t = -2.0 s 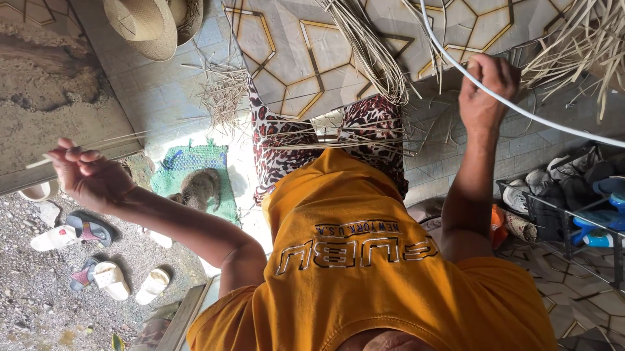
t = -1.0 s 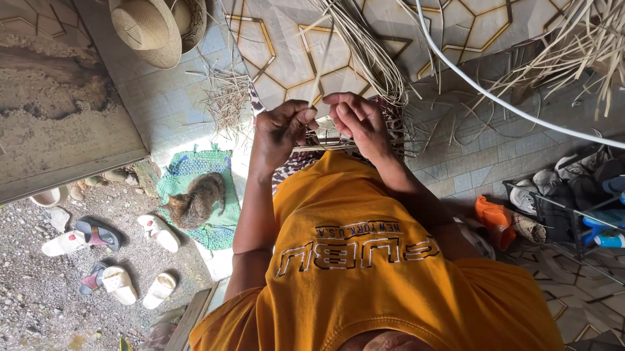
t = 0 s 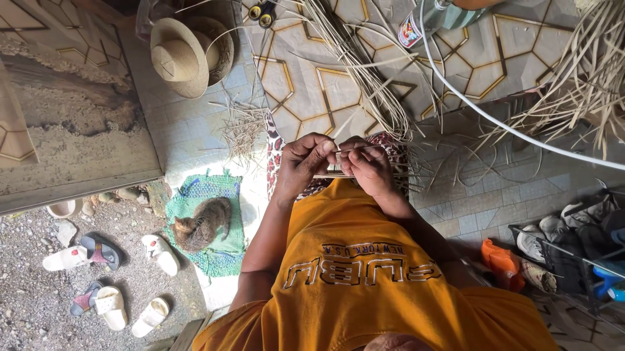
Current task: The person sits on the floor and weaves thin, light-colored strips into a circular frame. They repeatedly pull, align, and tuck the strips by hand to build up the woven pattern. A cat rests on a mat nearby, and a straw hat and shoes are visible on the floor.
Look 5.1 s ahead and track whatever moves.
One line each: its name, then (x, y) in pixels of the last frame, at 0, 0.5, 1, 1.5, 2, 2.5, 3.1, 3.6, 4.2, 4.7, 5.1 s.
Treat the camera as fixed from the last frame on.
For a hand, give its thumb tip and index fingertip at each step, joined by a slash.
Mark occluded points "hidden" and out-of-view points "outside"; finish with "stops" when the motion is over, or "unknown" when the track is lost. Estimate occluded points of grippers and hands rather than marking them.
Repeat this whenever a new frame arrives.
thin pale straw strip: (348, 122) (341, 129) (334, 113) (344, 113) (352, 114) (393, 115) (376, 112) (332, 122) (332, 141) (340, 144) (341, 144)
left hand: (330, 143)/(334, 153) (317, 142)/(317, 155) (233, 155)/(231, 170) (192, 174)/(197, 180) (195, 173)/(202, 179) (240, 177)/(243, 178) (231, 183)/(233, 183) (284, 144)/(288, 144) (343, 143)/(345, 147) (345, 145)/(346, 149) (346, 148)/(349, 148)
right hand: (351, 154)/(341, 149) (350, 122)/(343, 120) (407, 79)/(403, 79) (423, 77)/(421, 81) (441, 75)/(440, 81) (502, 70)/(498, 81) (482, 58)/(477, 61) (511, 59)/(533, 44) (341, 145)/(332, 135) (351, 145)/(344, 139) (351, 146)/(344, 140)

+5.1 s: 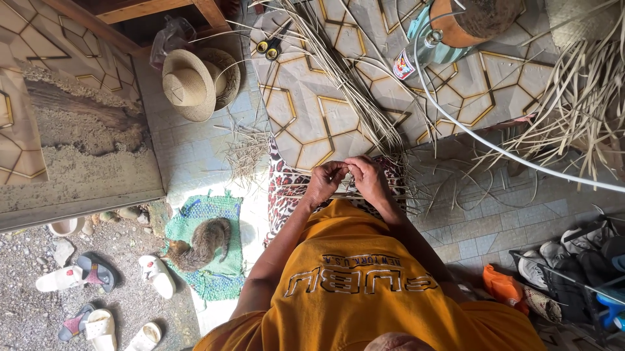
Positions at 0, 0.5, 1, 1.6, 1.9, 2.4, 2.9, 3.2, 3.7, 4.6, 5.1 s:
left hand: (347, 169)/(350, 169) (346, 170)/(349, 168) (345, 171)/(349, 167) (344, 171)/(348, 166) (345, 170)/(349, 164) (341, 169)/(342, 163) (340, 170)/(342, 164) (341, 171)/(345, 162) (341, 174)/(347, 157) (344, 177)/(359, 161) (346, 174)/(352, 167)
right hand: (352, 167)/(345, 162) (351, 167)/(345, 162) (350, 167)/(345, 163) (350, 169)/(345, 163) (350, 168)/(346, 162) (349, 169)/(347, 165) (351, 172)/(351, 170) stops

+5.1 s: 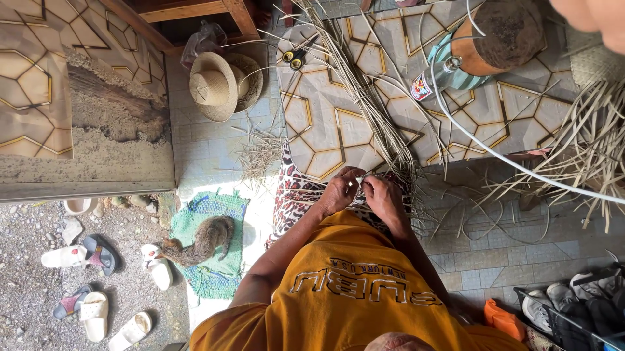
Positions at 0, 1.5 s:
right hand: (366, 186)/(365, 184) (366, 172)/(365, 175)

